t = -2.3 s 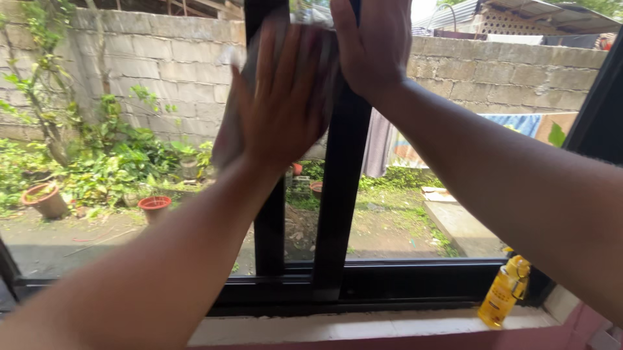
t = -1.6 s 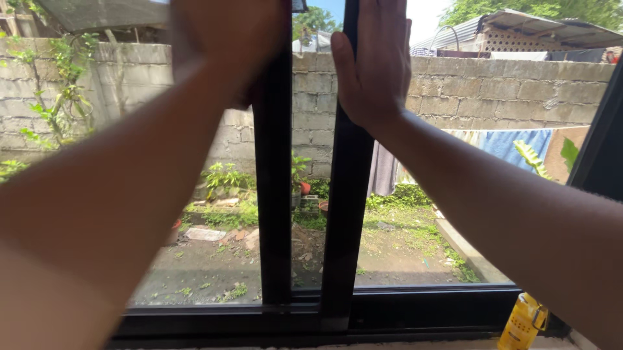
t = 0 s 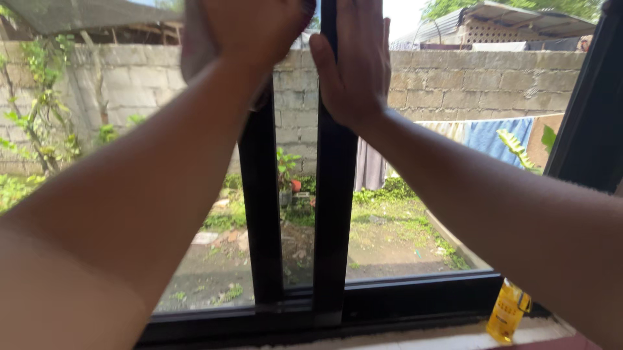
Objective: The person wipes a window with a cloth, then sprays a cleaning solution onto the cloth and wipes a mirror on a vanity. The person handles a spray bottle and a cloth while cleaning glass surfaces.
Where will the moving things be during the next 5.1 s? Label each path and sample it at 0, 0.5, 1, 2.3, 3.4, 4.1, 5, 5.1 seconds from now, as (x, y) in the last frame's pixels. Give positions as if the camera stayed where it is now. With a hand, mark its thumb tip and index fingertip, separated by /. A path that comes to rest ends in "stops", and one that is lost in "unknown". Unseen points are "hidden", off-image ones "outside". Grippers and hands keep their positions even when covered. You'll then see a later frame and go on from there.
gray and maroon cleaning cloth: hidden (130, 155) (253, 50) (134, 168) (109, 152) (316, 125) (398, 56) (390, 75)
black-framed sliding window pane: (161, 141) (161, 141) (161, 141) (161, 141) (161, 141) (161, 141) (169, 114) (163, 121)
right hand: (316, 41)/outside (326, 41)/outside (319, 49)/outside (303, 98)/(325, 33) (300, 120)/(324, 52) (348, 146)/(364, 88) (337, 60)/(352, 11) (335, 86)/(344, 39)

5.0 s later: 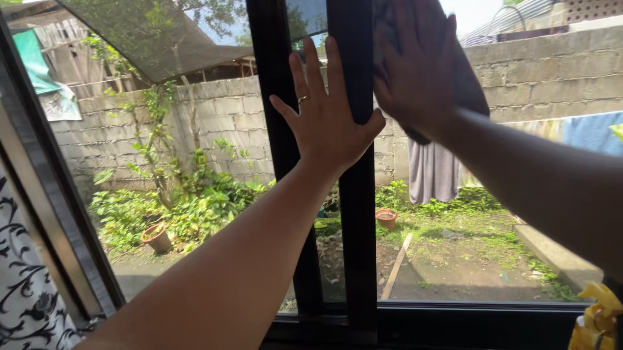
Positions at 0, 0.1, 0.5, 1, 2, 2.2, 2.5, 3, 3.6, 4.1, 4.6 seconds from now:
gray and maroon cleaning cloth: (433, 63) (426, 84) (406, 182) (408, 23) (429, 57) (558, 51) (514, 208) (592, 76) (548, 60) (472, 137) (480, 79)
black-framed sliding window pane: (204, 151) (201, 156) (161, 160) (188, 159) stops
left hand: (380, 111)/(332, 41) (377, 114)/(325, 41) (341, 117)/(290, 41) (345, 112)/(299, 46) (398, 145)/(390, 80) (400, 107)/(384, 52) (404, 105)/(384, 53) (395, 111)/(379, 62) (389, 113)/(381, 65) (398, 114)/(387, 63) (388, 113)/(379, 65)
right hand: (369, 76)/(380, 27) (369, 101)/(375, 55) (377, 206)/(361, 173) (365, 69)/(350, 21) (415, 57)/(433, 41) (556, 29)/(587, 13) (485, 176)/(516, 155) (588, 44)/outside (509, 37)/(566, 6) (438, 140)/(443, 98) (447, 86)/(457, 43)

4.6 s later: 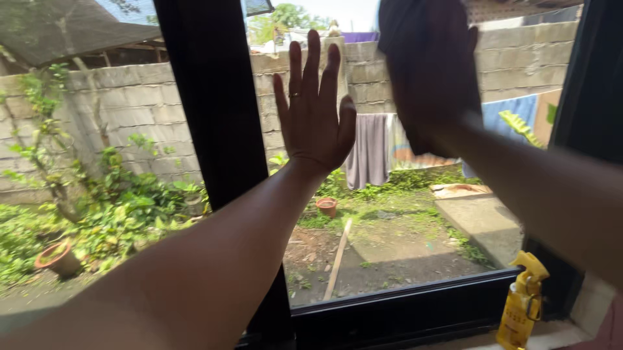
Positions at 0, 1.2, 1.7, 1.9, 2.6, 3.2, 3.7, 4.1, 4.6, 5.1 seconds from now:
gray and maroon cleaning cloth: (428, 68) (443, 58) (412, 224) (434, 170) (489, 210) (506, 239) (563, 308) (481, 264) (283, 262) outside
yellow spray bottle: (521, 304) (521, 304) (521, 304) (521, 304) (521, 304) (521, 304) (550, 313) (488, 259) (234, 339) hidden
left hand: (344, 102)/(333, 51) (341, 116)/(331, 60) (374, 133)/(378, 92) (367, 133)/(367, 92) (364, 136)/(365, 93) (445, 200)/(448, 150) (540, 289)/(512, 264) (447, 231)/(433, 217) (229, 210)/(207, 205) unknown
right hand: (398, 75)/(406, 32) (388, 36)/(399, 6) (402, 258)/(383, 225) (402, 187)/(400, 152) (483, 170)/(522, 177) (512, 171)/(501, 174) (535, 253)/(515, 244) (463, 212)/(448, 203) (234, 191)/(227, 188) unknown

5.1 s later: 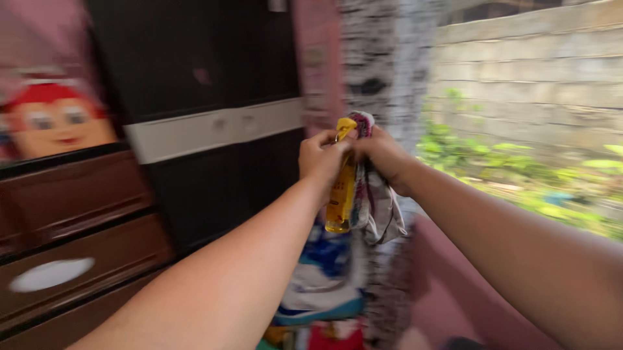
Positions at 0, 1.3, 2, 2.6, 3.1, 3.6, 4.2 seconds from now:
gray and maroon cleaning cloth: (377, 190) (51, 226) outside outside outside outside outside
yellow spray bottle: (341, 180) outside outside outside outside outside outside
left hand: (354, 130)/(350, 139) outside outside outside outside outside outside
right hand: (355, 151)/(346, 139) outside outside outside outside outside outside

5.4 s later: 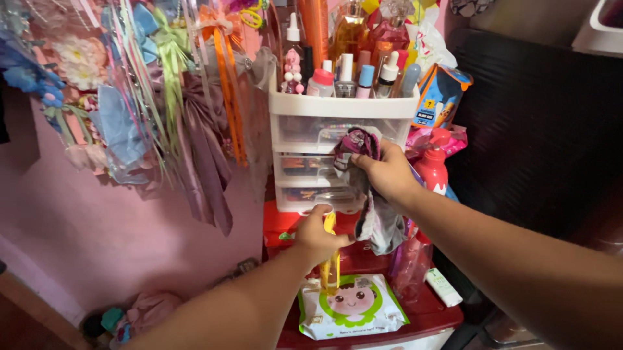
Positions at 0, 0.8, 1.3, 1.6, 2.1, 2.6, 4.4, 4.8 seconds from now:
gray and maroon cleaning cloth: (368, 194) (364, 185) (378, 165) (411, 101) outside outside outside outside
yellow spray bottle: (330, 255) (312, 242) (330, 259) (330, 259) hidden hidden hidden hidden
left hand: (348, 240)/(331, 212) (319, 205)/(318, 186) (328, 165)/(325, 150) (376, 63)/(376, 47) outside outside outside outside
right hand: (354, 157)/(352, 153) (348, 146)/(347, 139) (363, 122)/(376, 102) (418, 49)/(427, 27) outside outside outside outside

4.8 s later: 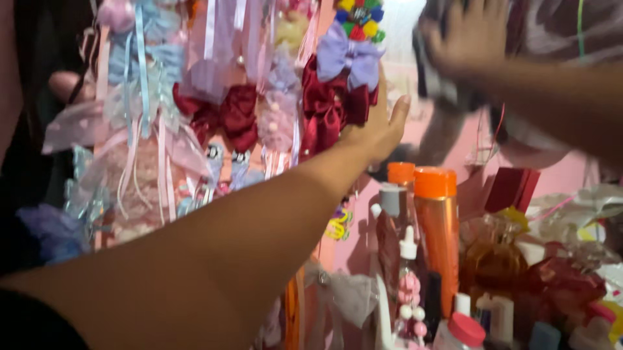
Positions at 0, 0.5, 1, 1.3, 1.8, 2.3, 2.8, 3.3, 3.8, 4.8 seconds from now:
gray and maroon cleaning cloth: (446, 63) (407, 103) (429, 101) (457, 81) (429, 128) (398, 59) (368, 157) (422, 39) (424, 85) (428, 179)
left hand: (406, 102)/(374, 63) (403, 112)/(380, 63) (397, 116)/(383, 67) (398, 123)/(376, 76) (388, 131)/(369, 89) (367, 105)/(352, 93) (355, 98)/(336, 69) (386, 111)/(371, 71) (408, 117)/(390, 75) (419, 103)/(393, 75)
right hand: (425, 34)/(443, 18) (411, 148)/(391, 123) (427, 142)/(439, 106) (423, 103)/(455, 80) (416, 168)/(428, 134) (368, 54)/(398, 25) (364, 181)/(351, 162) (373, 24)/(385, 15) unknown

